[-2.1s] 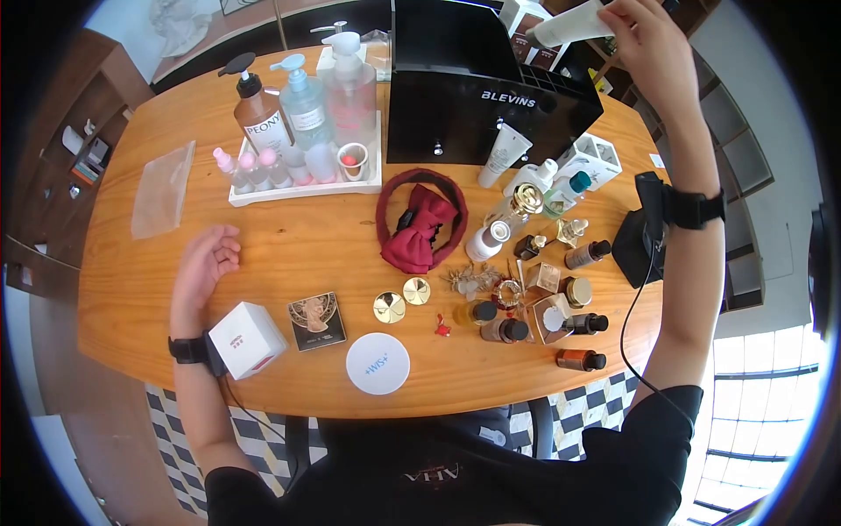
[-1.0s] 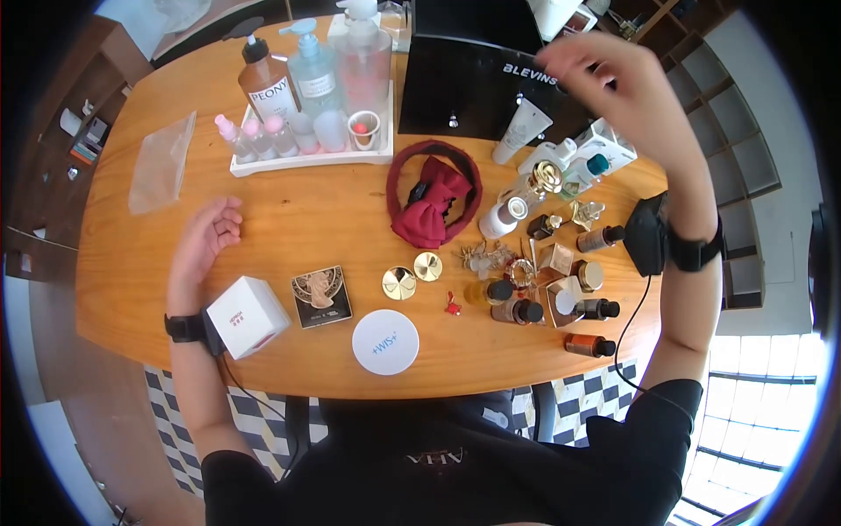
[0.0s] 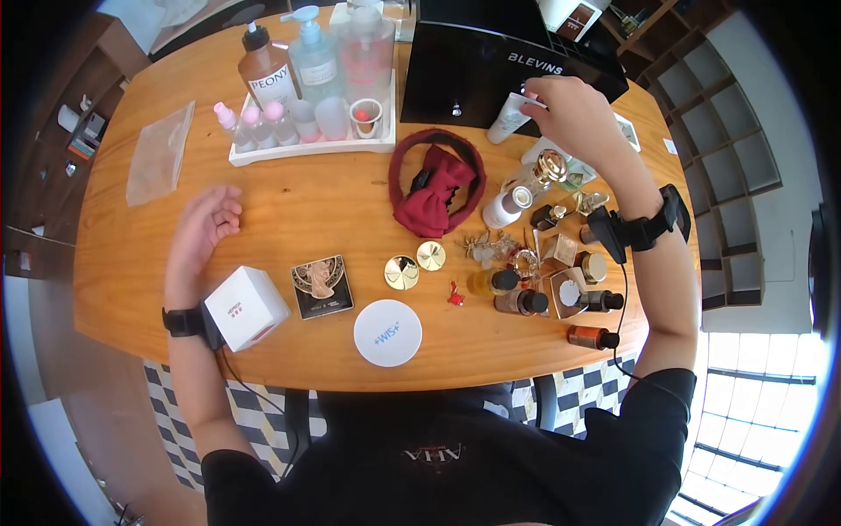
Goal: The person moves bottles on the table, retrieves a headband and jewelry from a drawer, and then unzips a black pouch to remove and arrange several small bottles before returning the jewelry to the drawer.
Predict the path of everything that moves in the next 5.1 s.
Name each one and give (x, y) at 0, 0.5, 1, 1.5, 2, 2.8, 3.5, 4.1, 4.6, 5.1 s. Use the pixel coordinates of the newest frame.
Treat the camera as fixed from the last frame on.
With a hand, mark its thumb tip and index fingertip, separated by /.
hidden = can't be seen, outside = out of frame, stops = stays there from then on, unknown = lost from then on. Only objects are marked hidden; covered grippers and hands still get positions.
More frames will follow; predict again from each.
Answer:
white tube with gray print: (513, 114) (636, 11) (586, 11) (576, 19) (578, 30) hidden hidden (578, 19) stops
clear ribbed bottle with gold cap: (537, 175) (537, 175) (537, 175) (537, 175) (537, 175) (537, 175) (533, 176) (579, 132) (622, 27) (603, 32)
right hand: (530, 104)/(535, 95) (668, 13)/(664, 16) (583, 3)/(595, 6) (589, 20)/(590, 22) (591, 36)/(596, 48) (617, 76)/(616, 55) (540, 193)/(531, 164) (586, 148)/(590, 115) (631, 38)/(636, 20) (609, 42)/(615, 20)

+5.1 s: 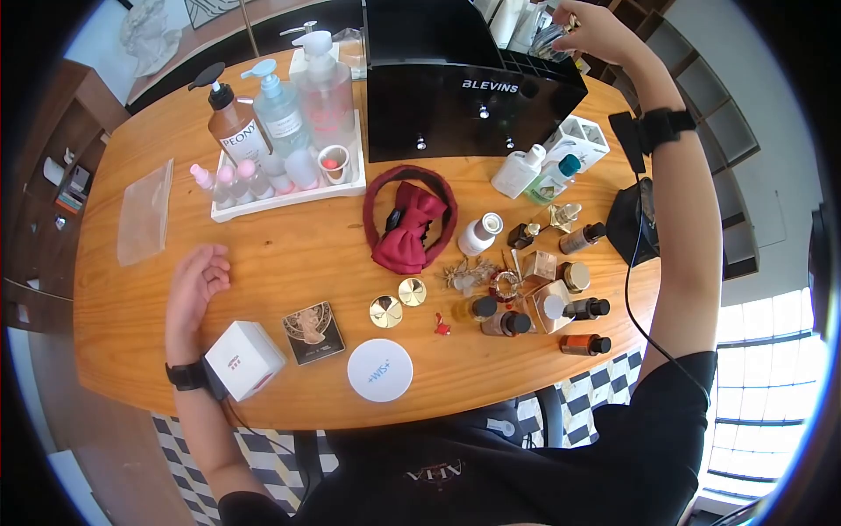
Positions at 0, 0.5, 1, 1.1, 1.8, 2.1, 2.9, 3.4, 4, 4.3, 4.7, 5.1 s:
white box with red label: (246, 359) (246, 359) (246, 359) (246, 359) (246, 359) (246, 359) (249, 356) (241, 335) (240, 335) (241, 333) (243, 333) (190, 323)
left hand: (207, 247)/(222, 250) (207, 248)/(223, 251) (208, 250)/(224, 250) (207, 250)/(224, 249) (203, 252)/(220, 249) (201, 256)/(218, 255) (269, 373)/(221, 321) (263, 349)/(216, 305) (267, 345)/(216, 304) (267, 346)/(215, 305) (265, 347)/(218, 303) (210, 340)/(157, 289)
right hand: (561, 48)/(565, 24) (543, 48)/(556, 6) (646, 123)/(641, 95) (645, 167)/(639, 146) (597, 205)/(588, 209) (595, 204)/(585, 208) (590, 209)/(580, 214) (590, 210)/(579, 212) (590, 210)/(579, 213) (589, 211)/(579, 214) stops

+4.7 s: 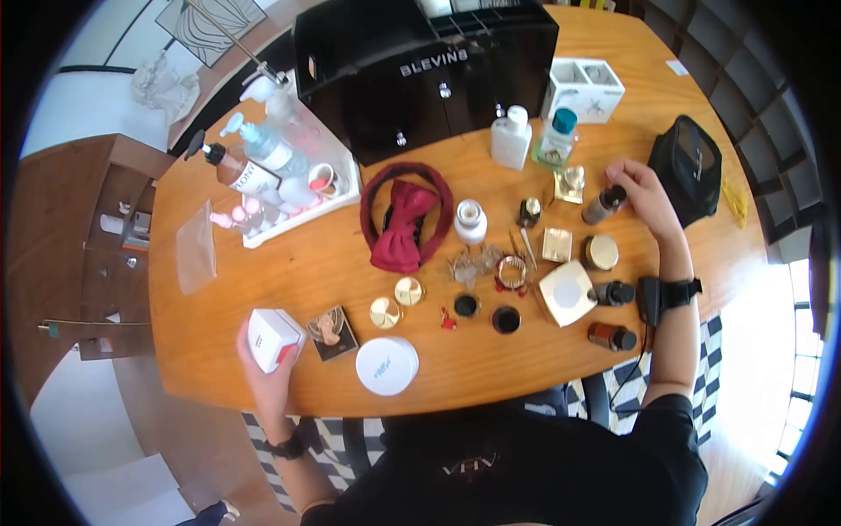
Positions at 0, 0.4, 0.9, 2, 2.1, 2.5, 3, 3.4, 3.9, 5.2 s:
white box with red label: (276, 339) (229, 338) (225, 111) (348, 40) (347, 41) (352, 52) (335, 46) (332, 39) hidden hidden
left hand: (293, 349)/(251, 318) (243, 349)/(198, 318) (250, 140)/(198, 65) (349, 56)/(335, 13) (352, 45)/(341, 11) (369, 25)/(361, 20) (345, 17)/(342, 8) (345, 11)/(339, 5) (300, 10)/outside (402, 385)/(387, 332)

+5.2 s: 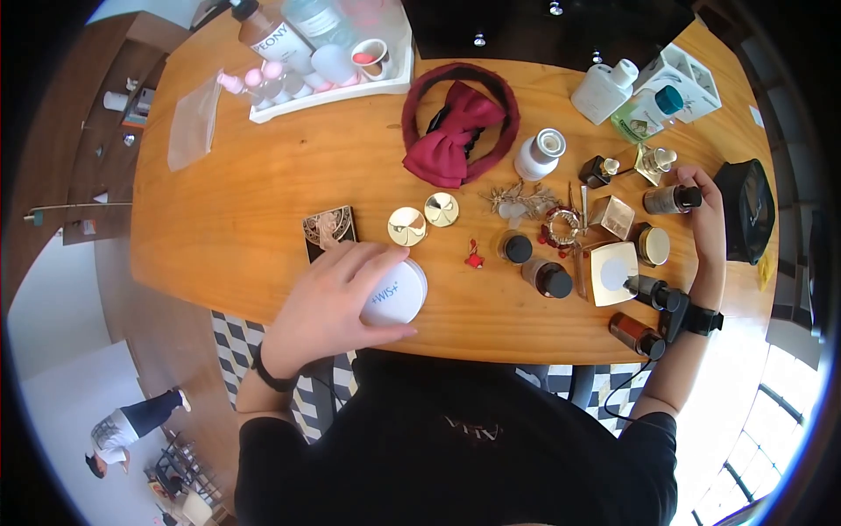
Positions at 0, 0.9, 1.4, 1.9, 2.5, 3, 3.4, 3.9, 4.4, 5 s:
round white WIS jar: (392, 292) outside outside outside outside hidden hidden hidden hidden outside
black square compact with rose-gold ornament: (330, 231) (330, 231) (330, 231) (330, 231) (330, 231) (330, 231) (330, 231) (335, 231) (324, 206) outside
left hand: (405, 323)/(406, 254) outside outside outside outside (381, 18)/outside (330, 221)/(324, 184) (340, 261)/(333, 199) (328, 241)/(324, 174) unknown

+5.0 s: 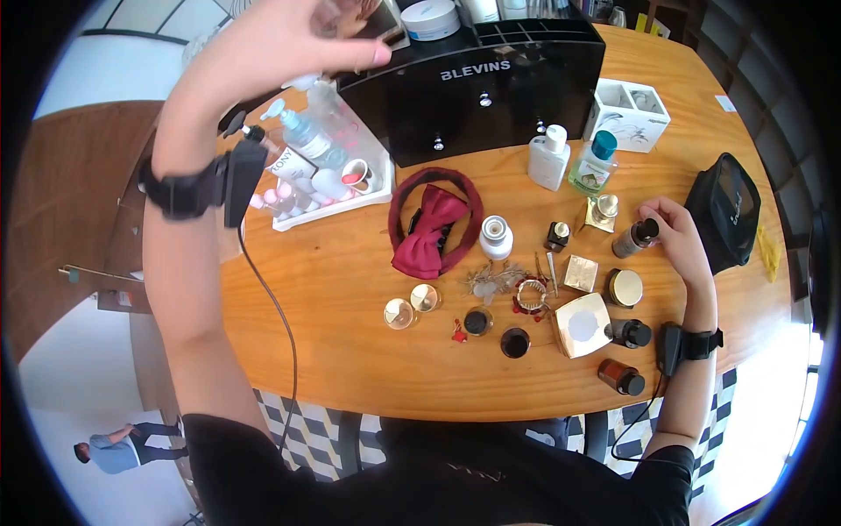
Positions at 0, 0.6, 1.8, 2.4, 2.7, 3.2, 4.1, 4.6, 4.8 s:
black square compact with rose-gold ornament: (364, 22) (442, 5) hidden hidden hidden hidden hidden hidden hidden
square gold jar with mirrored lid: (582, 325) (582, 325) (582, 325) (582, 325) (582, 325) (582, 325) (582, 334) (492, 71) (370, 17)
left hand: (375, 54)/(372, 10) (437, 17)/(427, 8) (392, 147)/(406, 116) (352, 229)/(365, 235) (351, 233)/(363, 240) (351, 238)/(363, 243) (354, 241)/(363, 249) stops
right hand: (645, 209)/(640, 216) (641, 215)/(639, 221) (644, 214)/(639, 218) (646, 210)/(640, 212) (655, 204)/(649, 199) (585, 329)/(577, 300) (577, 339)/(558, 312) (491, 128)/(424, 22) (358, 49)/outside

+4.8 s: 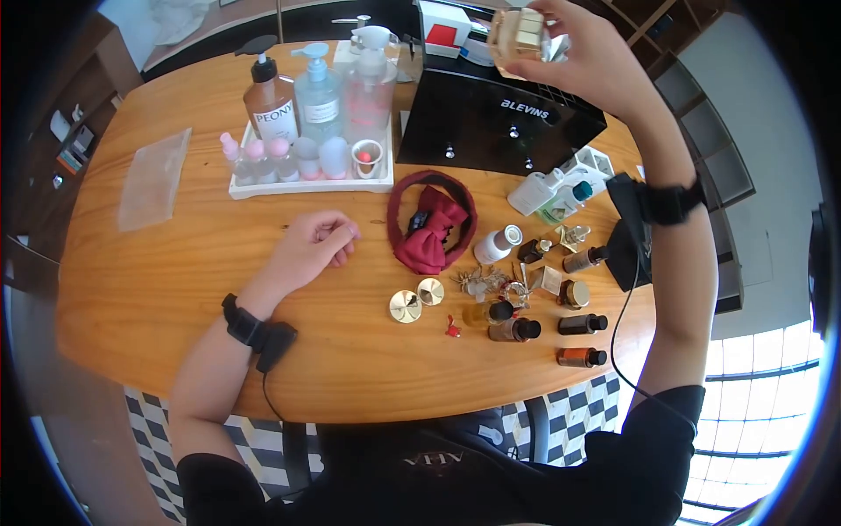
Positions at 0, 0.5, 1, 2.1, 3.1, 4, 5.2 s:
square gold jar with mirrored lid: (518, 39) (470, 56) (479, 58) (486, 65) hidden hidden hidden
right hand: (519, 61)/(541, 21) (454, 67)/(484, 51) (474, 59)/(469, 47) (498, 59)/(489, 61) (618, 273)/(612, 266) (597, 264)/(592, 257) (603, 271)/(597, 263)

